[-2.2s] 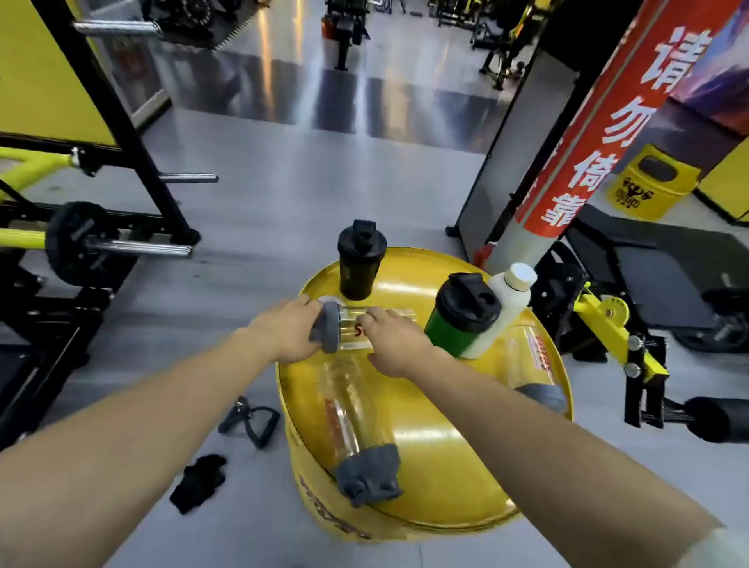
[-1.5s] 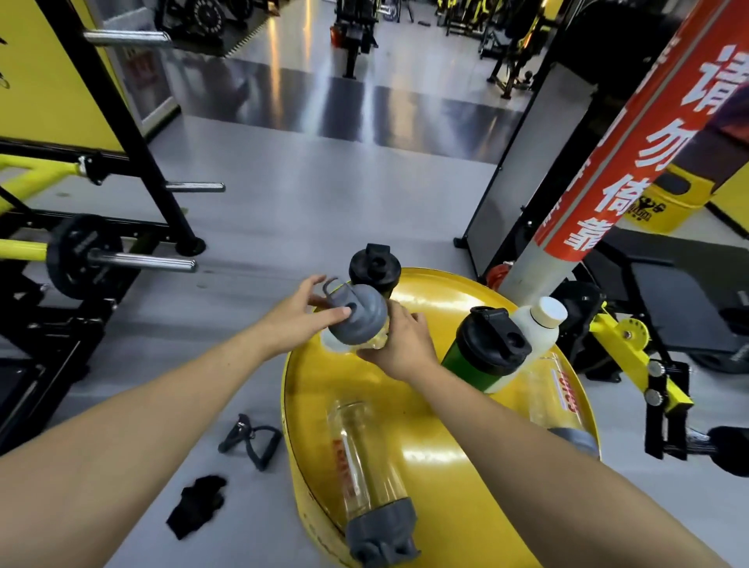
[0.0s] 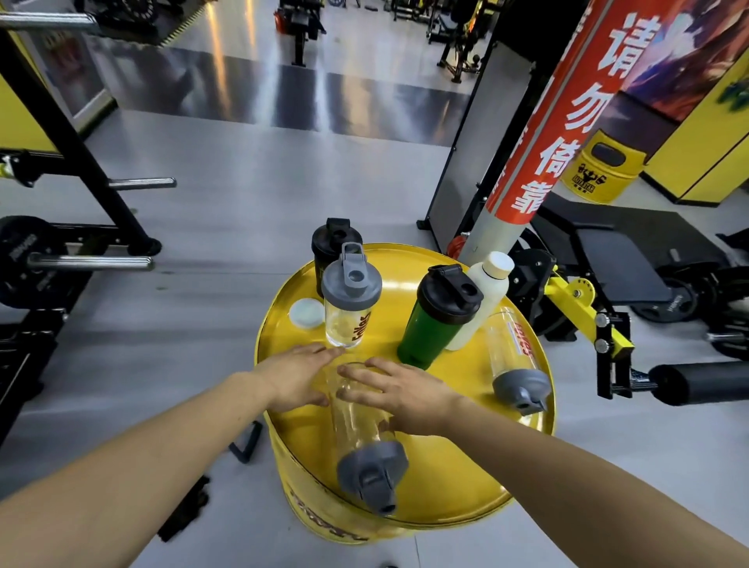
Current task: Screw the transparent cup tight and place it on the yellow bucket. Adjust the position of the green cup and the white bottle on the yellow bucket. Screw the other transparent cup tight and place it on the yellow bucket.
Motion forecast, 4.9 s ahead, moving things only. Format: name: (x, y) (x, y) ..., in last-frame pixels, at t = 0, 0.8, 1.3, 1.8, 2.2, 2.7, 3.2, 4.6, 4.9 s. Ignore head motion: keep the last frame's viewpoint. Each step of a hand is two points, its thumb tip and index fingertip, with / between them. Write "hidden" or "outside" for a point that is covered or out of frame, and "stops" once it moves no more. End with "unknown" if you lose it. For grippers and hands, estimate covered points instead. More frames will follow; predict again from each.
clear shaker cup with gray lid: (364, 436) (428, 383) (417, 383) stops
clear Foyes shaker cup with gray lid: (515, 361) (515, 361) (515, 361) (515, 361) (515, 361) (515, 361) (515, 361) (504, 365) (482, 338)
green shaker cup with black lid: (437, 317) (437, 317) (437, 317) (444, 315) (437, 314) (397, 253) (407, 251) (403, 240) (403, 240)
white bottle: (482, 296) (482, 296) (482, 296) (484, 305) (478, 299) (452, 254) (456, 251) (460, 245) (460, 245)
left hand: (331, 402)/(346, 343) (406, 408)/(404, 369) (415, 296)/(417, 278) (481, 327)/(466, 264) (473, 306)/(453, 256) (432, 242)/(410, 204) (437, 238)/(415, 200) (493, 325)/(474, 312) (478, 306)/(460, 300)
right hand: (384, 428)/(339, 387) (407, 421)/(432, 374) (495, 321)/(491, 290) (495, 286)/(481, 246) (481, 289)/(476, 247) (453, 244)/(457, 212) (456, 239)/(462, 206) (516, 350)/(475, 336) (495, 352)/(475, 303)

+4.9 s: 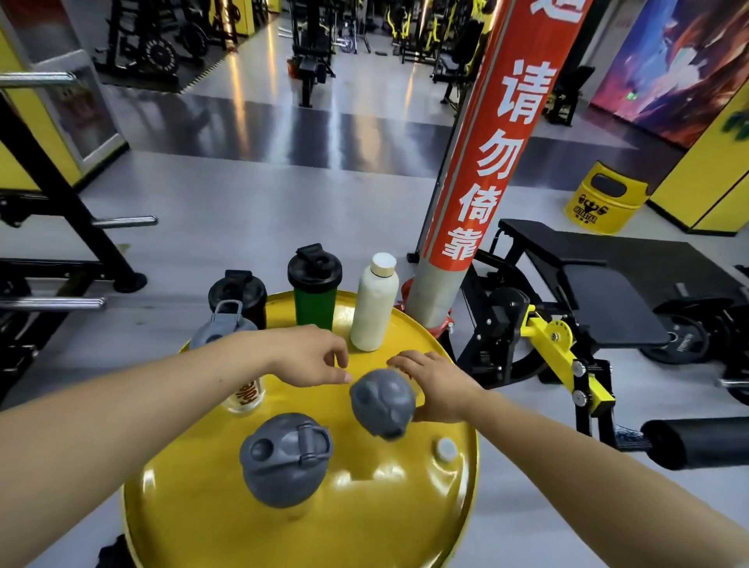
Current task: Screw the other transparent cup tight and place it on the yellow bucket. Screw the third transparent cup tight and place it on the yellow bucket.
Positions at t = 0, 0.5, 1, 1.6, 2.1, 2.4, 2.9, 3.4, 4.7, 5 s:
clear shaker cup with gray lid: (288, 468) (288, 468) (288, 468) (288, 468) (288, 468) (288, 468) (294, 470) (309, 368) stops
clear Foyes shaker cup with gray lid: (386, 404) (382, 356) (379, 358) (376, 361) stops
left hand: (355, 375)/(348, 365) (364, 364)/(360, 309) (359, 343)/(363, 313) (366, 374)/(374, 317) (329, 338)/(335, 312) (285, 373)/(298, 348) (268, 444)/(282, 415) (295, 359)/(288, 362) (288, 352)/(286, 355) (274, 348)/(276, 351)
right hand: (404, 421)/(388, 362) (380, 395)/(382, 350) (407, 362)/(418, 317) (399, 364)/(406, 330) (404, 314)/(390, 284) (308, 350)/(298, 339) (288, 504)/(268, 427) (317, 384)/(289, 322) (332, 340)/(308, 307) (328, 314)/(296, 287)

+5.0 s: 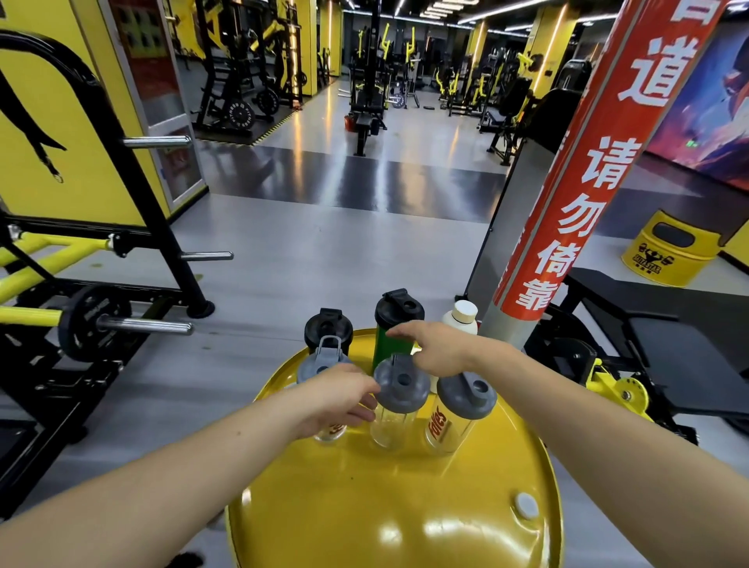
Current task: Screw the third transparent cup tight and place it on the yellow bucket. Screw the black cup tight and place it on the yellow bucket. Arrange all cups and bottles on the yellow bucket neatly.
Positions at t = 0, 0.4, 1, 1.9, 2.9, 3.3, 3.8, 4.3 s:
left hand: (378, 384)/(376, 387) (310, 324)/(314, 331) (304, 313)/(306, 320) (303, 298)/(318, 323) (360, 271)/(365, 283) (378, 275)/(387, 301) (376, 278)/(377, 306) (376, 275)/(378, 306)
right hand: (423, 356)/(391, 329) (388, 337)/(368, 318) (350, 332)/(347, 338) (354, 308)/(349, 329) (418, 277)/(406, 276) (427, 290)/(420, 307) (426, 296)/(423, 316) (422, 298)/(417, 310)

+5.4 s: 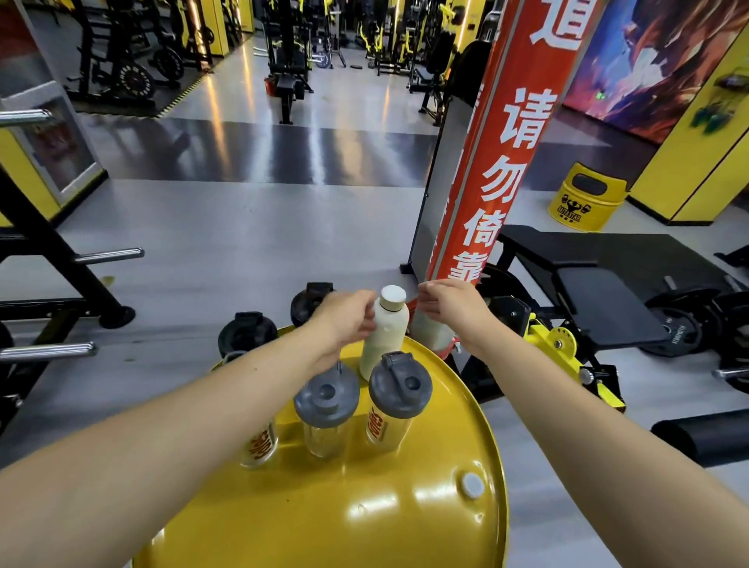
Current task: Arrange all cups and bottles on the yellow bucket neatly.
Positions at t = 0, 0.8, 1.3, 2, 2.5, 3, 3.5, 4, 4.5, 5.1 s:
clear shaker cup with gray looped lid: (254, 427) (254, 427) (254, 427) (254, 427) (254, 427) (254, 427) (254, 427) (254, 427) (254, 427) (234, 421)
clear shaker cup with gray lid: (326, 410) (326, 410) (326, 410) (326, 410) (326, 410) (325, 408) (324, 408) (325, 410) (315, 430) (315, 430)
left hand: (376, 297)/(377, 311) (399, 320)/(392, 347) (400, 315)/(390, 342) (378, 297)/(364, 322) (310, 314)/(299, 346) (313, 327)/(301, 350) (309, 328)/(300, 356) (286, 307)/(285, 340) (202, 341)/(211, 362) (199, 353)/(215, 390)
right hand: (428, 292)/(421, 299) (430, 361)/(423, 378) (431, 366)/(423, 379) (429, 336)/(429, 353) (347, 395)/(356, 359) (334, 420)/(340, 370) (330, 422)/(344, 374) (319, 430)/(342, 355) (258, 431)/(274, 357) (244, 429)/(267, 386)

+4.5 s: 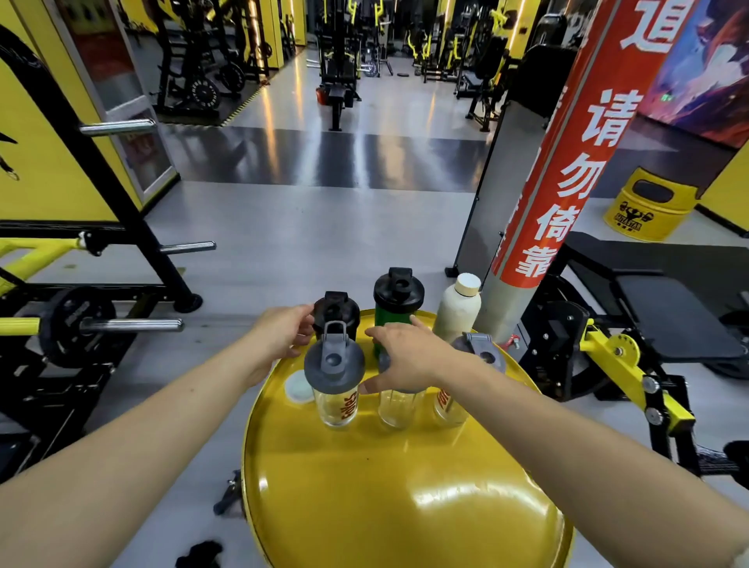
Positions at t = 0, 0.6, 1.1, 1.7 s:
left hand: (313, 307)/(318, 326) (310, 317)/(315, 353) (310, 312)/(313, 348) (306, 314)/(311, 343)
right hand: (359, 385)/(366, 327) (344, 384)/(359, 352) stops

